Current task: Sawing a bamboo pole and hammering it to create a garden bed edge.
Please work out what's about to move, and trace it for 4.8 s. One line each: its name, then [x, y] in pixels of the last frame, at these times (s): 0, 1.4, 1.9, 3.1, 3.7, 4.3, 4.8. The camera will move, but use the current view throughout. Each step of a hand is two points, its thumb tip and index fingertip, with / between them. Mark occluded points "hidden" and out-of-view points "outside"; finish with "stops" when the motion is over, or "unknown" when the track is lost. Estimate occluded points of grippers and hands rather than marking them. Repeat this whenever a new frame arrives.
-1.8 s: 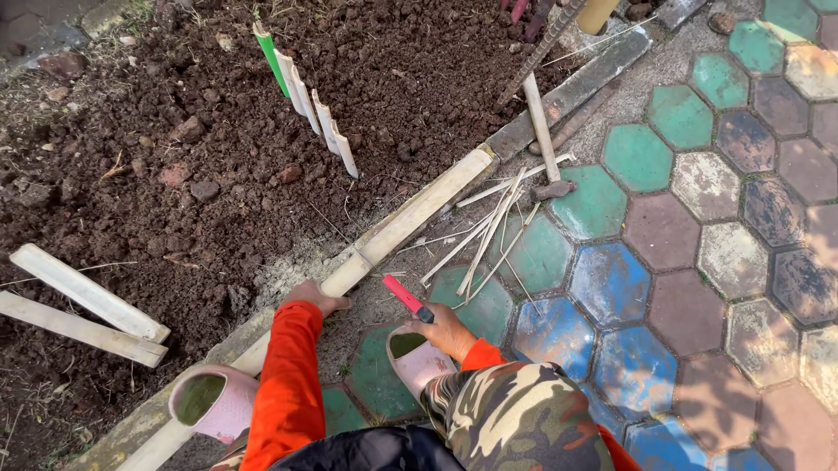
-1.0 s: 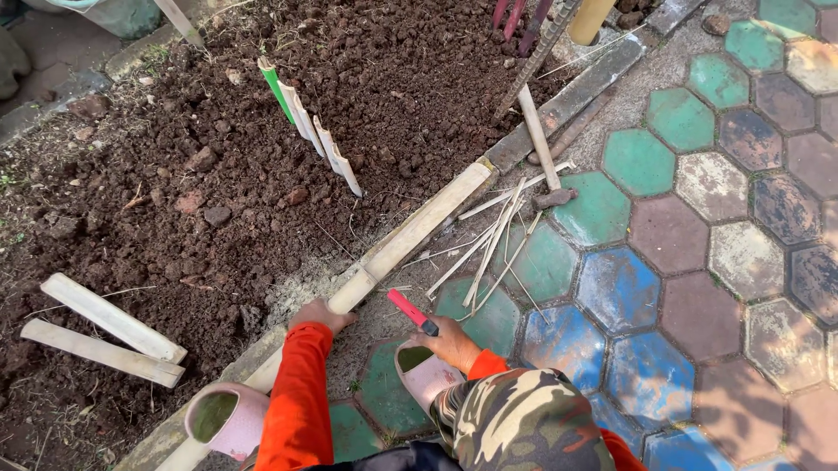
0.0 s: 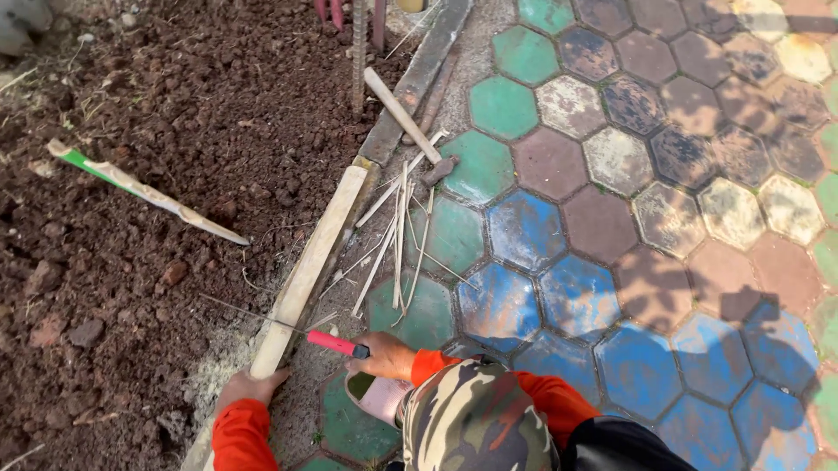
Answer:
long split bamboo pole: [268, 358] [276, 356] [225, 451] [227, 456] [228, 462] [224, 469] [208, 465]
red-handled pruning saw: [301, 332] [317, 331] [304, 317] [326, 332] [333, 333] [349, 313] [450, 254]
left hand: [287, 373]/[255, 377] [289, 372]/[261, 373] [283, 379]/[261, 380] [278, 388]/[249, 381] [296, 378]/[251, 382] [294, 390]/[249, 387] [270, 395]/[235, 384]
right hand: [349, 366]/[353, 356] [354, 369]/[360, 357] [335, 354]/[341, 347] [364, 370]/[370, 367] [367, 371]/[372, 367] [390, 359]/[392, 354] [458, 318]/[466, 287]

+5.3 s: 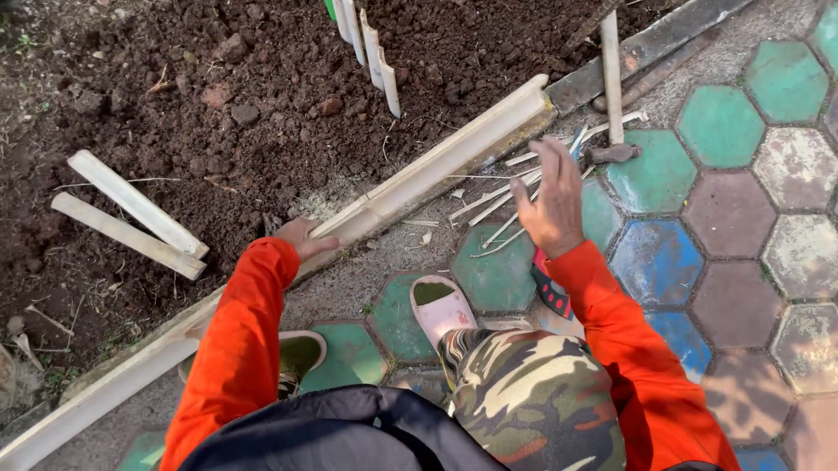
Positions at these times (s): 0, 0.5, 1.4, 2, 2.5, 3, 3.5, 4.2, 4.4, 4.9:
long split bamboo pole: [288, 259] [261, 304] [282, 294] [361, 242] [357, 233] [351, 236] [316, 250] [251, 306] [253, 313] [262, 312]
wooden-handled ball-peen hammer: [614, 94] [614, 94] [614, 94] [614, 94] [607, 98] [641, 162] [616, 230] [557, 242] [459, 275] [380, 283]
left hand: [337, 241]/[318, 229] [360, 258]/[335, 257] [371, 258]/[353, 226] [373, 256]/[349, 232] [372, 248]/[343, 221] [368, 252]/[341, 226] [354, 268]/[313, 225] [306, 289]/[279, 258] [313, 295]/[286, 262] [321, 287]/[293, 257]
right hand: [514, 181]/[534, 144] [545, 69]/[536, 91] [503, 118]/[506, 127] [606, 162]/[608, 144] [602, 140]/[609, 133] [581, 172]/[601, 177] [614, 241]/[634, 228] [574, 276]/[576, 269] [493, 281]/[496, 278] [400, 290]/[415, 292]

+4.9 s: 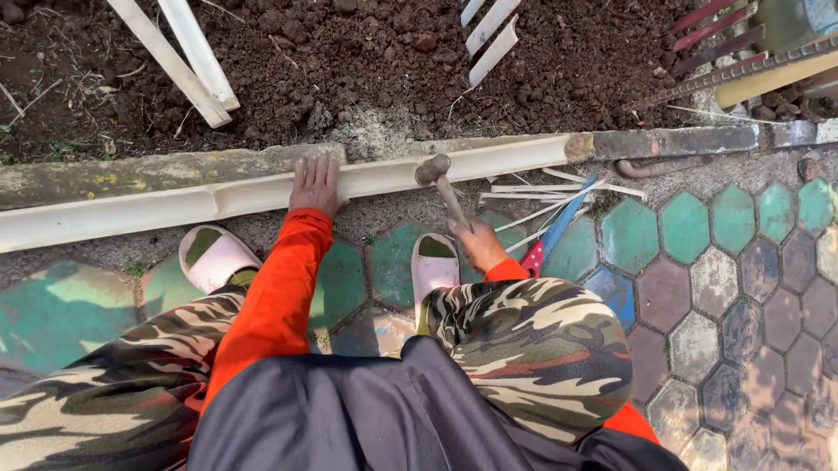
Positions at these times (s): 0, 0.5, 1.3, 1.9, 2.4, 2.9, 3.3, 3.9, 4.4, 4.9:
long split bamboo pole: [278, 192] [274, 189] [292, 185] [297, 185] [280, 159] [285, 166] [286, 169] [288, 169] [296, 188] [301, 189]
wooden-handled ball-peen hammer: [450, 203] [476, 182] [499, 226] [485, 208] [471, 178] [486, 170] [489, 164] [525, 144] [567, 165] [477, 180]
left hand: [343, 198]/[334, 156] [348, 195]/[332, 158] [344, 199]/[335, 169] [351, 188]/[335, 170] [353, 152]/[337, 125] [349, 183]/[339, 147] [357, 188]/[338, 148] [355, 183]/[336, 142] [364, 197]/[352, 158] [374, 198]/[357, 160]
right hand: [450, 222]/[454, 231] [479, 198]/[474, 204] [492, 238]/[491, 250] [480, 224]/[480, 236] [464, 194]/[464, 205] [484, 183]/[479, 199] [482, 180]/[476, 195] [511, 164]/[505, 176] [550, 177]/[532, 183] [472, 198]/[471, 208]

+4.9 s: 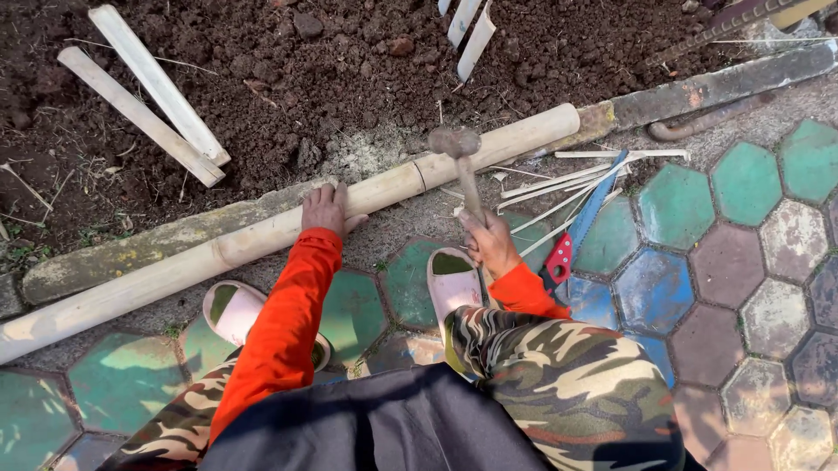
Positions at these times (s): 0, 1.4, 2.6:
long split bamboo pole: [288, 228] [300, 245] [300, 272]
wooden-handled ball-peen hammer: [469, 190] [591, 278] [591, 278]
left hand: [366, 220]/[340, 185] [406, 229]/[369, 199] [415, 237]/[382, 187]
right hand: [463, 216]/[465, 224] [553, 125]/[562, 135] [552, 154]/[558, 170]

